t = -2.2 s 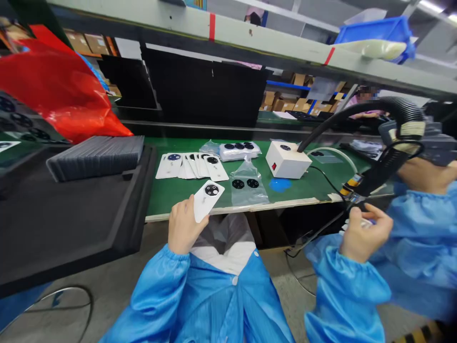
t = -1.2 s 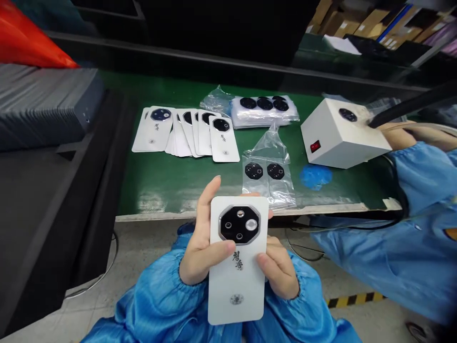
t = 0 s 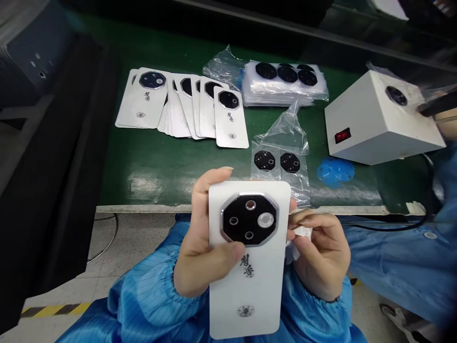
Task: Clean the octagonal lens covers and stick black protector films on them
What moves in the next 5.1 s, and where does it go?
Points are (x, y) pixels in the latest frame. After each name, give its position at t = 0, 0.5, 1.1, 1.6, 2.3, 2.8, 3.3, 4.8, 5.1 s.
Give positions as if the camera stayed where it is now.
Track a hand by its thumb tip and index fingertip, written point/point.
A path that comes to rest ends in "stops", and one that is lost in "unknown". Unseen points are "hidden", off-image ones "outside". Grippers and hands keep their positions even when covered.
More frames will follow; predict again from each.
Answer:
white phone back cover with octagonal lens: (247, 258) (245, 247) (243, 242) (243, 238) (244, 230) (242, 255) (246, 253) (247, 232) (244, 255)
small white cleaning cloth: (298, 239) (297, 249) (282, 241) (276, 241) (273, 239) (303, 261) (299, 267) (268, 244) (292, 261)
left hand: (252, 239)/(233, 171) (250, 231)/(228, 171) (247, 230)/(229, 178) (250, 235)/(239, 194) (255, 240)/(240, 201) (248, 241)/(225, 172) (250, 246)/(232, 185) (252, 248)/(255, 208) (250, 255)/(239, 195)
right hand: (295, 234)/(306, 228) (289, 251)/(304, 240) (269, 237)/(264, 235) (259, 234)/(262, 241) (257, 232)/(256, 237) (289, 257)/(295, 255) (295, 255)/(287, 252) (257, 230)/(249, 234) (270, 241)/(266, 246)

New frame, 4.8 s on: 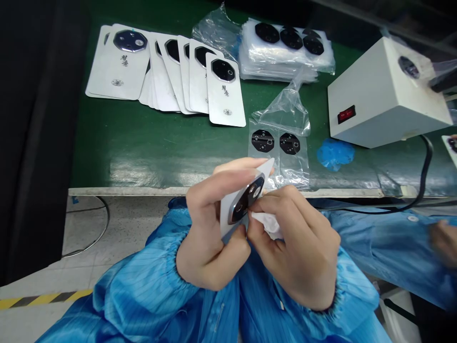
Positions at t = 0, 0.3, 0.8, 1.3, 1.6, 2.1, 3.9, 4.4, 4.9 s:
white phone back cover with octagonal lens: (245, 210) (241, 234) (229, 220) (207, 246) (233, 240) (229, 231) hidden (240, 229) (226, 207)
small white cleaning cloth: (267, 224) (296, 240) (285, 237) (275, 235) (293, 239) (270, 232) (287, 249) (311, 250) (286, 214)
left hand: (250, 229)/(255, 177) (247, 235)/(236, 160) (256, 234)/(234, 150) (239, 253)/(213, 164) (235, 237)/(212, 162) (239, 235)/(223, 168) unknown
right hand: (255, 210)/(246, 214) (271, 220)/(267, 224) (233, 213)/(202, 199) (256, 236)/(248, 241) (265, 225)/(256, 226) (252, 223)/(245, 225) (262, 241)/(264, 252) (293, 244)/(300, 252) (284, 218)/(298, 196)

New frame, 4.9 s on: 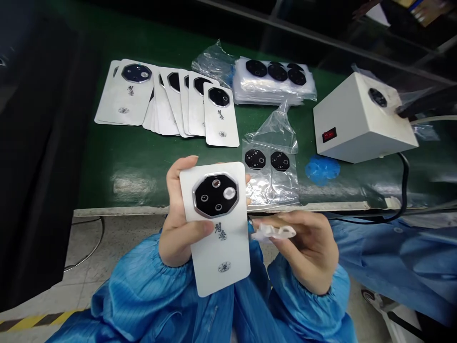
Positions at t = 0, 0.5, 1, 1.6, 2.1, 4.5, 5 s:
white phone back cover with octagonal lens: (218, 230) (224, 230) (232, 232) (230, 230) (230, 231) (229, 256) (228, 267)
small white cleaning cloth: (273, 232) (280, 227) (286, 237) (243, 227) (239, 223) hidden (249, 251)
left hand: (224, 222)/(196, 161) (226, 220)/(203, 161) (237, 229)/(219, 169) (236, 241)/(223, 183) (236, 244)/(223, 187) (238, 276)/(222, 217) (237, 278)/(231, 207)
right hand: (273, 235)/(282, 218) (283, 213)/(296, 239) (272, 238)/(282, 237) (254, 233)/(241, 228) (247, 239)/(237, 224) unknown

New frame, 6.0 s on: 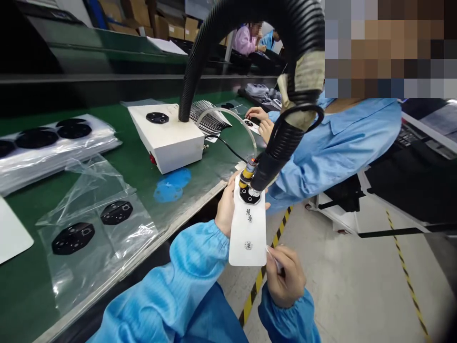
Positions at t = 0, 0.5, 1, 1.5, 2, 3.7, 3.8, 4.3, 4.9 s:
white phone back cover with octagonal lens: (248, 219) (249, 231) outside hidden hidden hidden hidden hidden hidden
small white cleaning cloth: (275, 261) (275, 269) outside outside outside outside outside outside outside
left hand: (241, 177)/(250, 172) (239, 185)/(253, 180) outside/(7, 305) outside outside unknown
right hand: (269, 255)/(267, 250) (277, 272)/(276, 269) (153, 338)/outside outside outside outside outside outside outside

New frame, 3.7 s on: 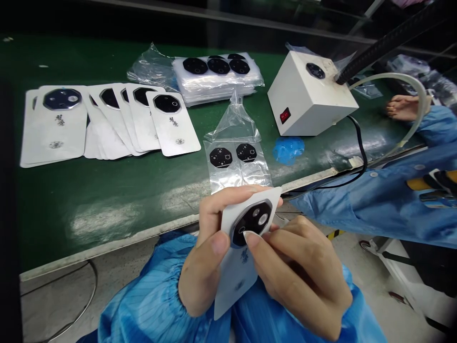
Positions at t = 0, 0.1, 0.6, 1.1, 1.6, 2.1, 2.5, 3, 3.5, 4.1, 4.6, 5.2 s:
white phone back cover with octagonal lens: (243, 250) (243, 249) (242, 248) (234, 262) (233, 255) (231, 246) (231, 247) (232, 258) (226, 268) (219, 266) (210, 259) (208, 252)
small white cleaning cloth: (249, 234) (249, 234) (250, 230) (265, 249) (249, 248) (243, 239) (247, 239) (265, 244) (285, 251) (278, 246) (272, 235) (268, 233)
left hand: (224, 229)/(247, 197) (224, 230)/(249, 199) (226, 227)/(248, 197) (202, 205)/(218, 177) (199, 225)/(217, 191) (206, 236)/(224, 204) (211, 235)/(232, 198) (203, 219)/(222, 185) (191, 216)/(212, 182) (187, 212)/(205, 181) (184, 220)/(192, 186) (180, 201)/(195, 175)
right hand: (255, 246)/(245, 242) (251, 246)/(243, 242) (254, 243)/(244, 240) (263, 250)/(257, 256) (250, 246)/(241, 249) (244, 249)/(240, 249) (241, 247)/(242, 255) unknown

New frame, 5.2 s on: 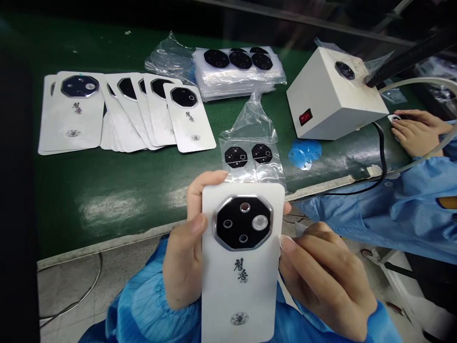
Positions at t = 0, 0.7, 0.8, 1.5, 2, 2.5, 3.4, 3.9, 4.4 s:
white phone back cover with octagonal lens: (241, 267) (237, 243) (232, 235) (210, 215) (208, 207) (208, 207) (204, 205) (210, 206) (210, 206)
small white cleaning cloth: (283, 240) (286, 221) (299, 210) (310, 162) (310, 162) hidden hidden hidden hidden
black octagonal protector film: (236, 157) (236, 157) (236, 157) (236, 157) (217, 143) (213, 145) (206, 144) (226, 120) (221, 202)
left hand: (207, 206)/(225, 180) (210, 181)/(218, 159) (206, 176)/(209, 152) (184, 163)/(187, 143) (183, 165)/(199, 142) (181, 164)/(199, 145) (179, 165)/(199, 144) (185, 166)/(200, 146) (184, 165)/(197, 148)
right hand: (281, 245)/(279, 250) (284, 221)/(284, 221) (292, 201)/(292, 197) (238, 167)/(239, 148) (242, 164)/(239, 148) (240, 163)/(240, 149) (239, 166)/(236, 146) (253, 155)/(267, 122) (228, 235)/(233, 187)

